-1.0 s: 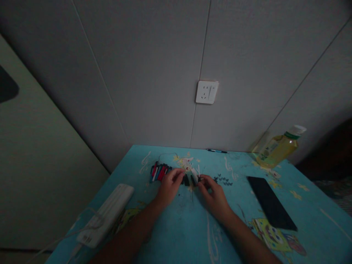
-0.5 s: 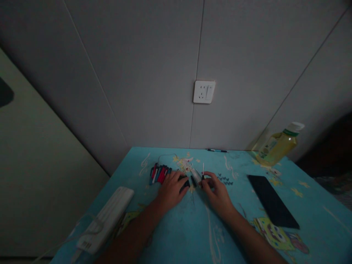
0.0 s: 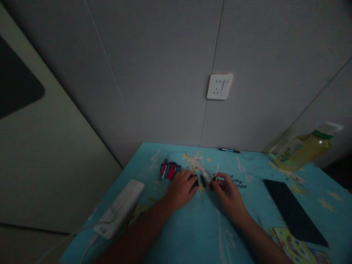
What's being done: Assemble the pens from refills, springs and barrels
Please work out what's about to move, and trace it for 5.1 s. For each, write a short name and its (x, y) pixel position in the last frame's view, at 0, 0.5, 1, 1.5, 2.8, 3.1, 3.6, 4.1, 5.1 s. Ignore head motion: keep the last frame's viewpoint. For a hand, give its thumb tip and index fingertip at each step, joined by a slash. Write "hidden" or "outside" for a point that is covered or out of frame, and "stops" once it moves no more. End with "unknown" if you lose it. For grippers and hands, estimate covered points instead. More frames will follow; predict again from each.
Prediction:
blue pen barrel: (178, 169) (178, 169) (182, 167) (185, 167) (181, 165) (183, 167) (197, 173) (201, 178) (189, 173)
black pen grip with white refill: (214, 178) (211, 180) (209, 184) (207, 191) (203, 201) (203, 201) (203, 201) (203, 201) (200, 198)
left hand: (198, 188)/(201, 178) (179, 172)/(179, 170) (182, 169)/(183, 169) (183, 165)/(180, 156) (178, 163)/(174, 159) (181, 165)/(177, 161) (193, 173)/(189, 171) (196, 177)/(197, 176) (195, 179)/(194, 174)
right hand: (214, 183)/(214, 176) (212, 186)/(210, 178) (210, 190)/(207, 181) (207, 196)/(202, 187) (204, 167)/(205, 166) (201, 165)/(201, 166) (213, 180)/(207, 175) (213, 181)/(207, 178) (200, 201)/(201, 196)

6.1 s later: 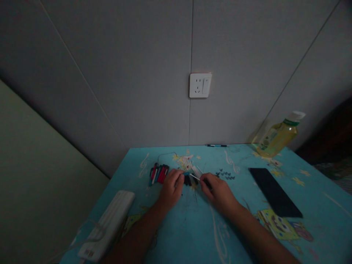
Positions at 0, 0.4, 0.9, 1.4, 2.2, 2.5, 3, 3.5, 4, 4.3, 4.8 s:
blue pen barrel: (185, 174) (186, 181) (192, 180) (191, 183) (194, 183) (189, 180) (190, 180) (191, 181) (188, 180) (191, 176) (186, 174)
black pen grip with white refill: (203, 182) (202, 180) (201, 179) (204, 180) (202, 182) (199, 180) (200, 179) (200, 181) (200, 179) (202, 175) (198, 177)
left hand: (184, 176)/(188, 174) (188, 181)/(193, 175) (191, 184)/(193, 178) (191, 186)/(194, 180) (191, 187)/(196, 182) (189, 183)/(190, 180) (188, 182)/(190, 178) (190, 184)/(193, 181) (189, 183)/(191, 176) (183, 173)/(184, 175) (177, 170)/(172, 165)
right hand: (202, 183)/(200, 183) (203, 181)/(200, 181) (202, 180)/(200, 179) (204, 183)/(201, 174) (204, 177)/(203, 185) (201, 181)/(197, 178) (201, 182)/(199, 177) (201, 182)/(201, 185) (206, 178)/(202, 179) (208, 175)/(205, 171) (200, 181)/(197, 178)

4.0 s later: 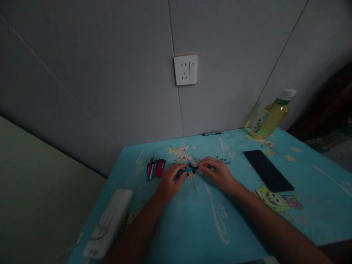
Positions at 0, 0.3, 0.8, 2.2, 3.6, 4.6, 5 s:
blue pen barrel: (184, 171) (187, 167) (182, 165) (186, 167) (167, 164) (174, 165) (176, 167)
black pen grip with white refill: (196, 168) (198, 164) (195, 167) (192, 182) (180, 167) (190, 168) (192, 171)
left hand: (186, 173)/(187, 166) (179, 165)/(181, 166) (173, 163)/(167, 159) (188, 172)/(180, 155) (171, 162)/(161, 154) (179, 167)/(173, 161) (179, 169)/(177, 165)
right hand: (201, 167)/(198, 168) (204, 164)/(200, 160) (196, 170)/(193, 167) (192, 187)/(196, 198) (197, 160)/(196, 162) (197, 171)/(195, 166) (199, 171)/(198, 181)

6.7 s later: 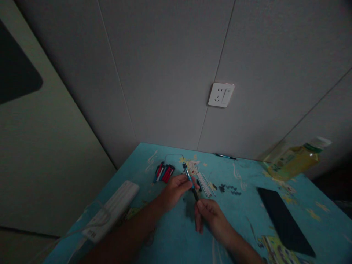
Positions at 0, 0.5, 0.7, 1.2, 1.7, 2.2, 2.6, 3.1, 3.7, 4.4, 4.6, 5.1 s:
blue pen barrel: (188, 175) (189, 176) (191, 179) (206, 196) (227, 199) (228, 198) (227, 198) (229, 201) (228, 202) (221, 198) (216, 182) (218, 157)
black pen grip with white refill: (195, 194) (193, 197) (195, 201) (199, 219) (216, 217) (220, 218) (219, 218) (220, 221) (218, 220) (212, 217) (214, 199) hidden
left hand: (192, 184)/(196, 181) (193, 182)/(184, 162) (196, 186)/(191, 167) (206, 207)/(198, 174) (197, 190)/(199, 191) (198, 192)/(200, 193) (198, 193)/(200, 194) (198, 194)/(201, 195) (199, 195)/(202, 196) (201, 198)/(204, 202) (199, 196)/(204, 199) (199, 199)/(205, 201)
right hand: (199, 201)/(195, 216) (206, 188)/(201, 204) (208, 187)/(201, 196) (209, 190)/(203, 194) (229, 184)/(230, 204) (227, 184)/(226, 199) (228, 185)/(223, 199) (228, 186)/(226, 203) (227, 187)/(225, 203) (229, 186)/(218, 196) (217, 184)/(212, 173) (221, 160)/(217, 156)

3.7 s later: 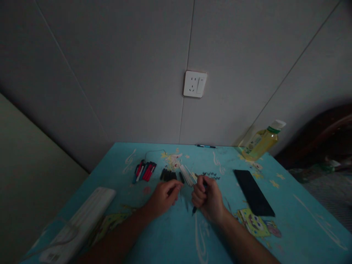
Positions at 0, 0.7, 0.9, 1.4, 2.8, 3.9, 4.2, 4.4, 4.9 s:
blue pen barrel: (202, 190) (200, 186) (196, 172) (200, 147) stops
black pen grip with white refill: (195, 209) (192, 206) (195, 188) hidden (209, 149) stops
black pen grip section: hidden hidden hidden hidden (173, 177) (179, 176) (182, 180) (182, 181) (173, 173)
small pen tip cone: hidden hidden hidden hidden hidden (189, 179) (188, 180) (189, 180) (173, 166)
left hand: (181, 187)/(184, 188) (182, 190)/(186, 193) (180, 188)/(185, 190) (181, 192)/(187, 192) (176, 186)/(180, 182) (173, 174)/(178, 174) (177, 180)/(181, 178) (179, 183)/(183, 179) (173, 175)/(176, 174)
right hand: (205, 175)/(203, 190) (207, 174)/(197, 185) (196, 174)/(192, 164) (202, 150)/(199, 147) (198, 178)/(197, 177) (193, 183)/(189, 182) (192, 184)/(187, 179) (192, 184)/(187, 178) (196, 181)/(194, 180)

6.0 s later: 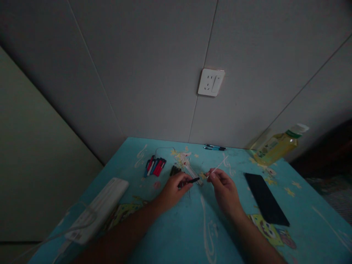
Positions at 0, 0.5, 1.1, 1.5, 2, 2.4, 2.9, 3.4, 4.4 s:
black pen grip section: (191, 181) (191, 182) (190, 176) (189, 182) (191, 192) (183, 197) (180, 184) stops
small pen tip cone: hidden hidden hidden hidden hidden (182, 204) (176, 189) stops
white pen refill: (218, 166) (209, 175) (200, 177) (185, 176) (187, 184) (181, 173) (177, 176) (181, 172) (174, 166)
left hand: (192, 185)/(193, 181) (192, 185)/(193, 182) (187, 178)/(187, 175) (188, 178)/(190, 177) (182, 172)/(188, 177) (180, 169)/(186, 176) (169, 161)/(173, 163) (167, 160)/(171, 162) (164, 160)/(169, 161)
right hand: (212, 175)/(210, 173) (201, 180)/(199, 180) (206, 178)/(202, 178) (196, 187)/(193, 195) (191, 191)/(187, 199) (186, 195)/(183, 204) (187, 181)/(187, 180) (199, 183)/(197, 179) (197, 184)/(195, 182)

